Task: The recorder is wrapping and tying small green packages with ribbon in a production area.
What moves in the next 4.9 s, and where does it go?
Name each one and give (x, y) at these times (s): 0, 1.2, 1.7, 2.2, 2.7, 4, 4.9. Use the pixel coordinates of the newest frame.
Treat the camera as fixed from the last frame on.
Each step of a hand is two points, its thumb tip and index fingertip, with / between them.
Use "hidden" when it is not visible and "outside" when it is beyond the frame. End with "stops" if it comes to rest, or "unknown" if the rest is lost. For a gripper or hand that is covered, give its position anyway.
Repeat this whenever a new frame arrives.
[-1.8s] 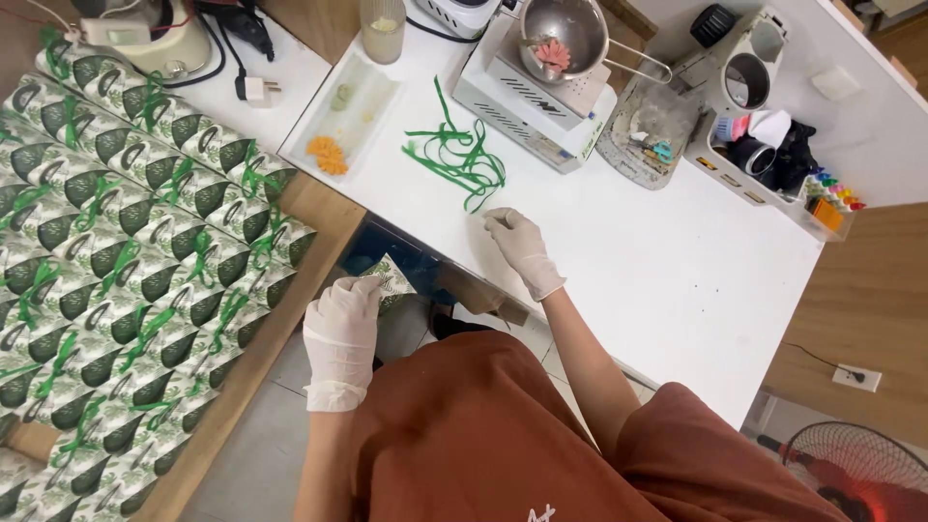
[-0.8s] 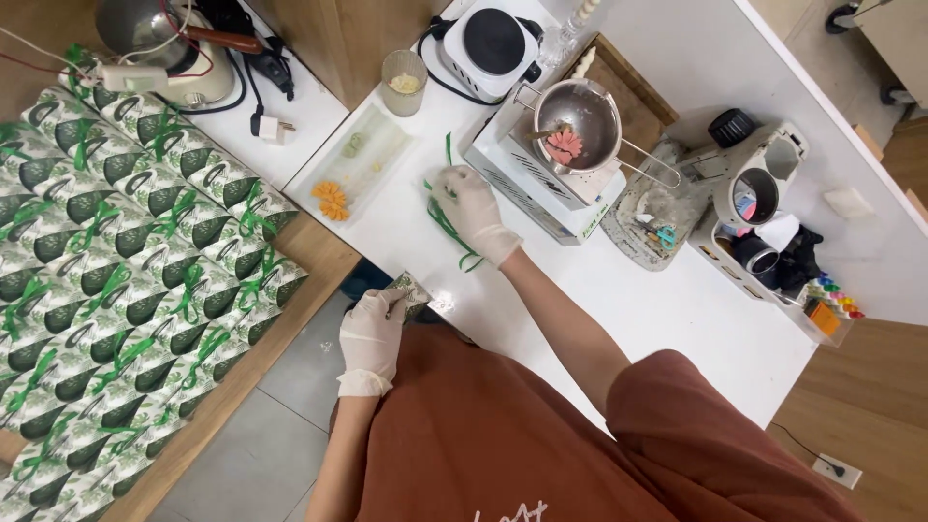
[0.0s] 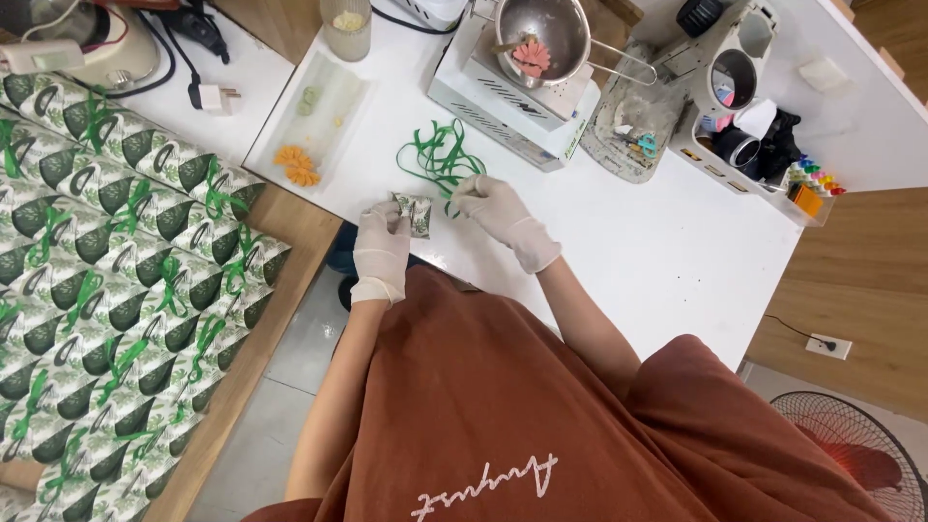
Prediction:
small green and white patterned package: (412, 216) (417, 232) (430, 226) stops
green ribbon strip: (451, 203) (434, 219) (433, 220) (437, 220) (438, 205) (423, 218) (439, 209)
left hand: (405, 220)/(397, 207) (404, 226)/(389, 225) (378, 213)/(385, 218) (394, 204)/(400, 211) (445, 222)/(446, 216) (442, 217)/(435, 205) (428, 211)/(425, 202)
right hand: (457, 202)/(457, 200) (428, 220)/(425, 218) (481, 208)/(477, 206) (476, 210)/(473, 208) (447, 202)/(439, 200) (443, 202)/(434, 193) (444, 208)/(443, 176)

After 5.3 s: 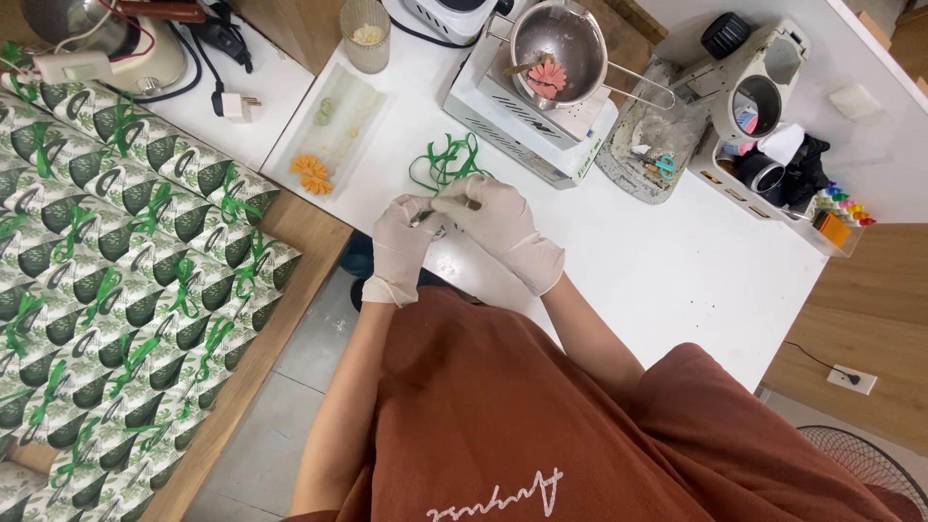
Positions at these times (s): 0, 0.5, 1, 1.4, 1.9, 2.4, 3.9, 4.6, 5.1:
small green and white patterned package: (438, 229) (438, 229) (438, 229) (438, 229) (438, 229) (438, 229) (438, 229) (438, 229) (426, 253)
green ribbon strip: (429, 215) (443, 217) (444, 208) (441, 207) (462, 206) hidden (436, 214) (414, 219) (423, 217)
left hand: (441, 216)/(438, 204) (440, 217)/(441, 208) (426, 200)/(431, 195) (430, 204)/(440, 203) (467, 243)/(466, 239) (447, 236)/(452, 230) (483, 267)/(478, 264) (381, 247)/(376, 245) (401, 228)/(396, 212)
right hand: (440, 207)/(442, 199) (439, 187)/(441, 194) (446, 198)/(447, 203) (455, 211)/(458, 217) (473, 201)/(470, 206) (448, 217)/(439, 214) (405, 180)/(405, 187) (475, 204)/(485, 197) (443, 226)/(436, 205)

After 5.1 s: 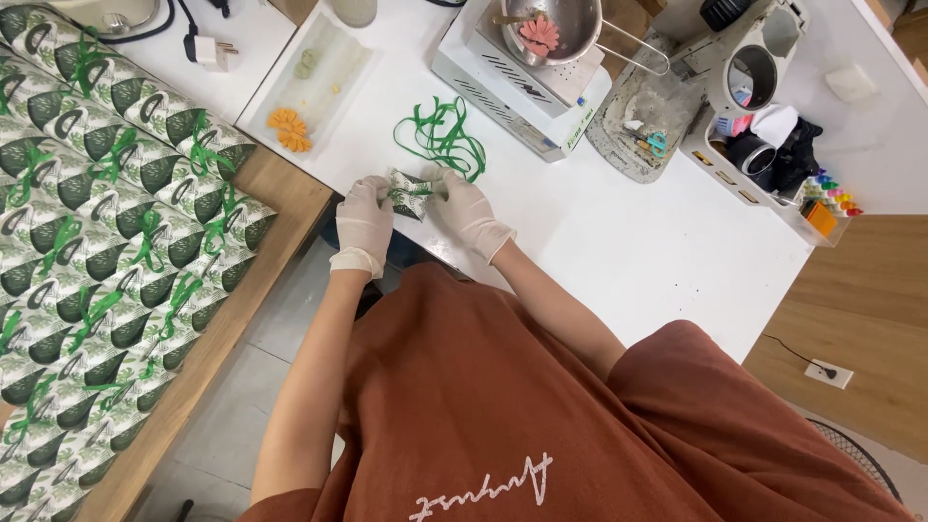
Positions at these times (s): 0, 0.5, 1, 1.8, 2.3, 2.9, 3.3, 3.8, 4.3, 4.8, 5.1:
small green and white patterned package: (410, 194) (409, 196) (414, 194) (416, 196) (414, 196) (422, 207) (439, 205) (445, 194) (441, 207) stops
green ribbon strip: (412, 190) (411, 191) (414, 184) (417, 187) (417, 188) (425, 192) (432, 194) (441, 196) (430, 196) stops
left hand: (389, 200)/(385, 184) (396, 192)/(390, 193) (410, 181)/(409, 180) (404, 186)/(406, 181) (399, 195)/(411, 195) (418, 191)/(418, 183) (442, 196)/(436, 189) (432, 193)/(433, 195) (417, 193)/(424, 189) stops
right hand: (432, 199)/(426, 178) (433, 192)/(432, 190) (424, 185)/(416, 177) (430, 182)/(425, 181) (428, 196)/(426, 192) (430, 189)/(432, 188) (436, 179)/(436, 179) (452, 152)/(435, 154) (427, 185)/(425, 183) (428, 183)/(416, 176) (429, 180)/(426, 183)

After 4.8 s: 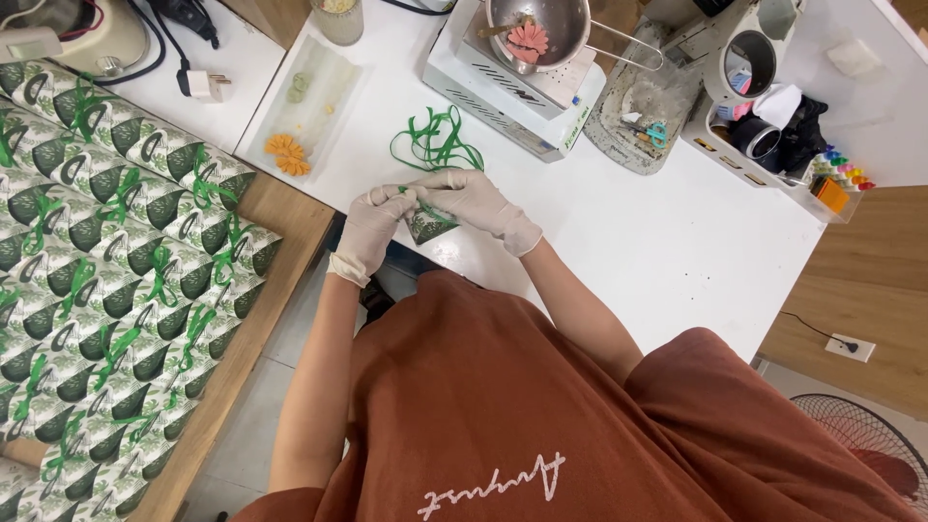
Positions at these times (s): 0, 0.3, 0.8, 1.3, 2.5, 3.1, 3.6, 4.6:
small green and white patterned package: (429, 220) (432, 219) (424, 216) (414, 216) (411, 210) (415, 215) (414, 219) (415, 239)
green ribbon strip: (425, 206) (426, 207) (424, 204) (414, 202) (414, 202) (421, 195) (421, 201) (406, 216)
left hand: (411, 201)/(416, 201) (412, 200)/(420, 196) (411, 193)/(413, 194) (410, 206)/(406, 204) (416, 208)/(406, 207) (408, 205)/(406, 204) (409, 209)/(405, 206) (398, 213)/(388, 202)
right hand: (423, 194)/(411, 188) (424, 191)/(422, 194) (423, 192)/(420, 193) (426, 193)/(428, 195) (426, 198)/(430, 198) (428, 204)/(429, 205) (426, 207)/(434, 209) (412, 238)/(416, 214)

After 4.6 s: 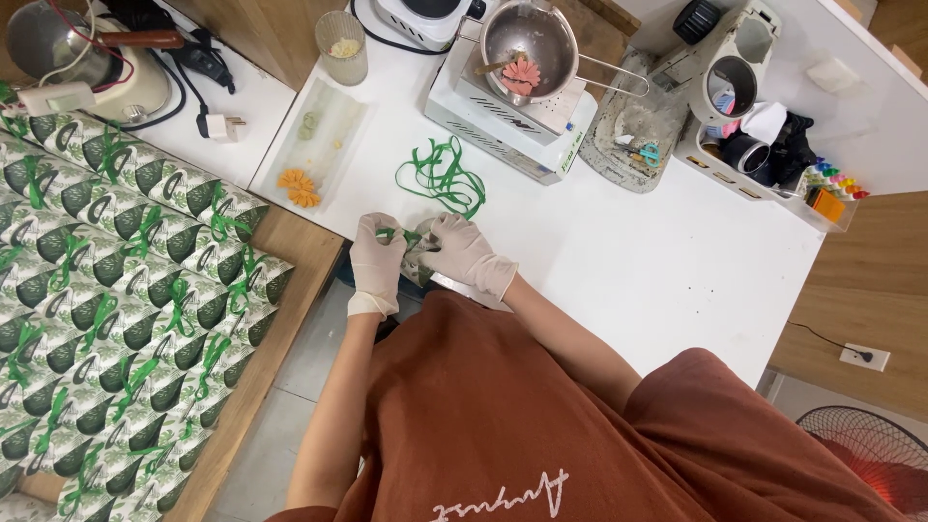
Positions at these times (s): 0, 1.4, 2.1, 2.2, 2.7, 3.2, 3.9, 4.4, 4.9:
small green and white patterned package: (418, 258) (422, 237) (427, 232) (426, 233) (425, 231) (425, 231) (444, 247) (289, 423) outside
green ribbon strip: (409, 236) (419, 225) (424, 228) (425, 229) (425, 227) (425, 227) (441, 242) (298, 406) outside
left hand: (402, 235)/(393, 224) (419, 228)/(417, 220) (412, 235)/(403, 222) (412, 235)/(403, 223) (395, 262)/(372, 236) (389, 307)/(368, 287) (419, 347)/(388, 326) (340, 395)/(278, 382) (69, 520)/outside
right hand: (416, 258)/(420, 235) (436, 219)/(444, 218) (449, 224)/(455, 216) (450, 223)/(456, 214) (482, 217)/(473, 204) (446, 214)/(443, 202) (455, 239)/(452, 233) (314, 412)/(293, 402) (183, 505)/(161, 503)

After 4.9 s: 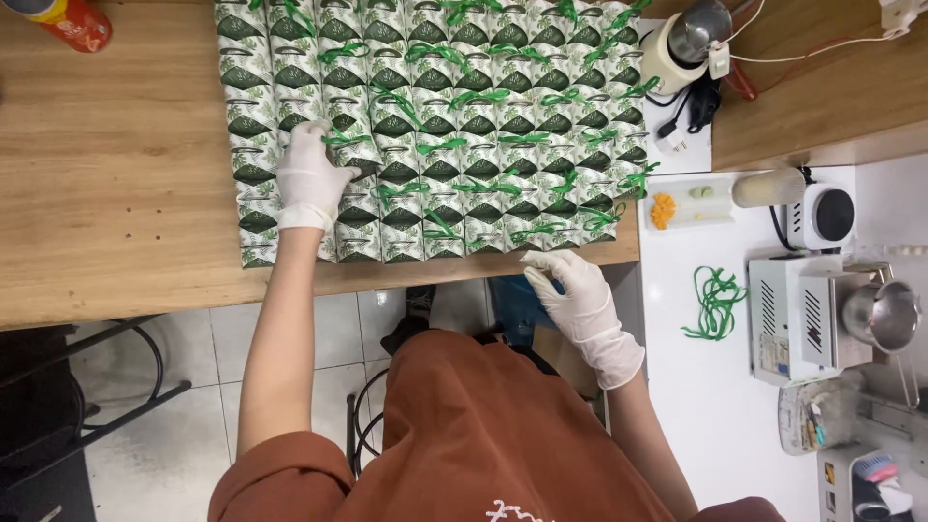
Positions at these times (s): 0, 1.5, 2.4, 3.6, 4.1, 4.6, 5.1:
small green and white patterned package: (297, 112) (319, 75) (629, 330) (718, 335) (718, 335) (702, 339) (698, 341)
green ribbon strip: hidden hidden hidden (715, 353) (805, 377) (766, 406) (698, 348)
left hand: (360, 173)/(327, 127) (294, 86)/(297, 82) (625, 333)/(625, 325) (692, 337)/(690, 321) (697, 333)/(697, 318) (688, 333)/(700, 318) (688, 334)/(701, 325)
right hand: (526, 274)/(528, 258) (587, 319)/(592, 311) (716, 432)/(711, 427) (700, 362)/(703, 365) (843, 404)/(843, 408) (758, 379)/(749, 375) (696, 349)/(694, 346)

